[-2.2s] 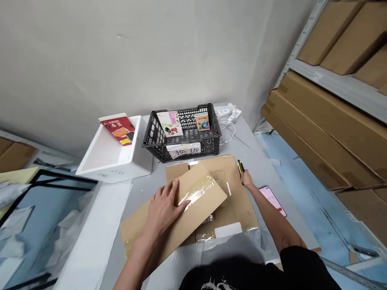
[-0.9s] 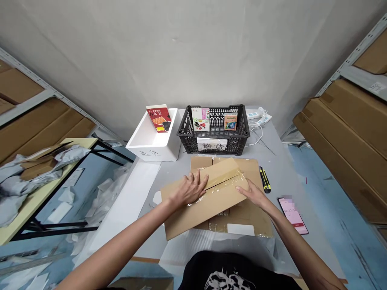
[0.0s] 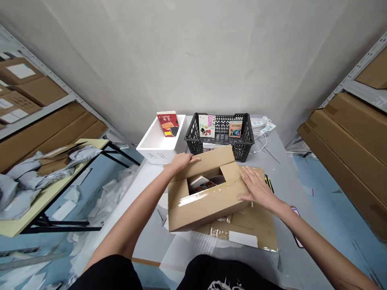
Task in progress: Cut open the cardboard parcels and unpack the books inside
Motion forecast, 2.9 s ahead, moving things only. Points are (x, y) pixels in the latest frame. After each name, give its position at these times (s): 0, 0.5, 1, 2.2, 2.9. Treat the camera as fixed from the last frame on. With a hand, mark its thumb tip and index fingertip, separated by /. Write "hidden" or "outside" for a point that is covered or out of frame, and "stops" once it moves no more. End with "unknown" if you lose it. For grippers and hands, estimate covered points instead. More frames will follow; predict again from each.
taped cardboard box: (207, 192) (209, 191) (205, 193) (200, 202) (209, 185)
left hand: (200, 157)/(191, 163) (202, 154)/(194, 161) (202, 156)/(195, 163) (176, 203)/(167, 193) (189, 189)/(174, 185)
right hand: (237, 198)/(237, 174) (237, 204)/(234, 188) (230, 209)/(234, 199) (221, 222)/(224, 211) (176, 215)/(187, 195)

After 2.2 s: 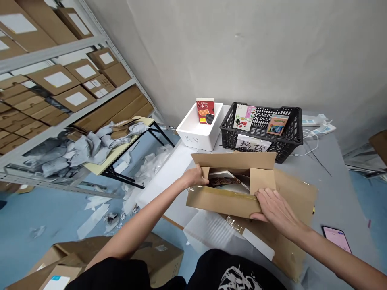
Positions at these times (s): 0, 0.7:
taped cardboard box: (231, 187) (242, 174)
left hand: (208, 182)/(200, 171) (221, 173)/(206, 166)
right hand: (251, 211)/(256, 202) (207, 192)/(218, 178)

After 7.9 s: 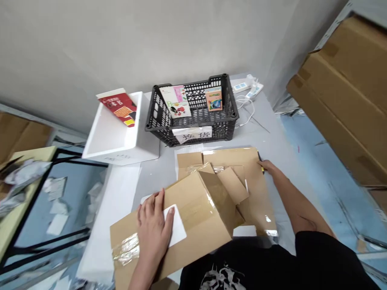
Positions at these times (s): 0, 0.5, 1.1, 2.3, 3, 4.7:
taped cardboard box: (175, 226) (175, 229) (172, 232) stops
yellow and black utility knife: hidden (277, 155) (225, 202) (227, 202) (226, 200) (258, 236)
left hand: (168, 207)/(161, 190) (169, 208)/(162, 191) (176, 204)/(167, 189) (178, 204)/(168, 189) stops

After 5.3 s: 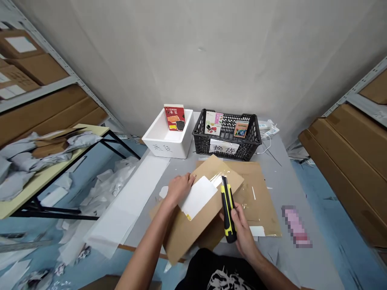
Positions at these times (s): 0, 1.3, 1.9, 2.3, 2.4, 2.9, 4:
taped cardboard box: (200, 205) (209, 195) (208, 196) stops
yellow and black utility knife: (227, 209) (206, 158) (205, 158) (205, 159) (204, 159) (204, 163) (215, 197)
left hand: (194, 174)/(191, 180) (194, 185)/(192, 173) unknown
right hand: (233, 207)/(227, 204) (210, 163)/(208, 155) (213, 167)/(207, 155) (213, 169)/(206, 157) (212, 169)/(206, 157) (213, 175)/(207, 162) (230, 220)/(217, 196)

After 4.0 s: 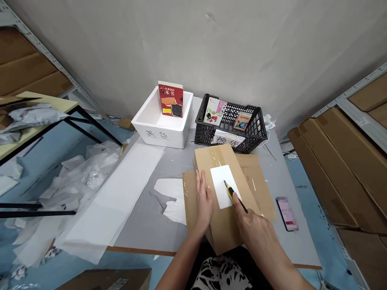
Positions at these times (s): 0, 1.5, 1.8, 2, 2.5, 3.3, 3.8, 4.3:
taped cardboard box: (223, 196) (222, 197) (215, 194) (219, 196) (218, 200) (227, 206) stops
yellow and black utility knife: (233, 196) (316, 275) (314, 249) (314, 233) (282, 178) (295, 186) (293, 186) (295, 189)
left hand: (208, 185)/(203, 170) (210, 174)/(199, 155) (207, 160)/(197, 148) (200, 162)/(183, 152) (192, 221)/(175, 207) (244, 198)/(240, 178) (245, 199)/(240, 177) (247, 200)/(242, 178)
right hand: (253, 220)/(235, 195) (310, 271)/(288, 257) unknown

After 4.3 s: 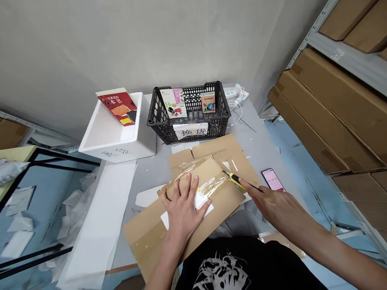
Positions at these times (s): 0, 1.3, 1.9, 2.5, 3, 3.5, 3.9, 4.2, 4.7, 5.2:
taped cardboard box: (183, 214) (182, 219) (182, 216) (183, 220) (185, 223) (175, 221) (171, 226) (176, 223) (173, 223) (173, 215)
yellow and black utility knife: (236, 180) (271, 166) (231, 170) (231, 188) (231, 188) (231, 188) (231, 188) (231, 188) (231, 188) (238, 172)
left hand: (206, 199)/(198, 177) (202, 197)/(192, 176) (190, 207)/(184, 180) (192, 205)/(185, 182) (178, 196)/(186, 179) (155, 188)/(158, 167) (146, 201)/(160, 180) (162, 203)/(169, 182) (216, 211)/(205, 205) (209, 210)/(202, 198)
right hand: (270, 201)/(240, 179) (275, 184)/(270, 165) (234, 173)/(228, 171) (217, 199)/(223, 180) (218, 198)/(223, 181) (215, 211)/(212, 178) (220, 224)/(204, 203) (225, 231)/(213, 212) (225, 203)/(221, 185) (243, 181)/(239, 178)

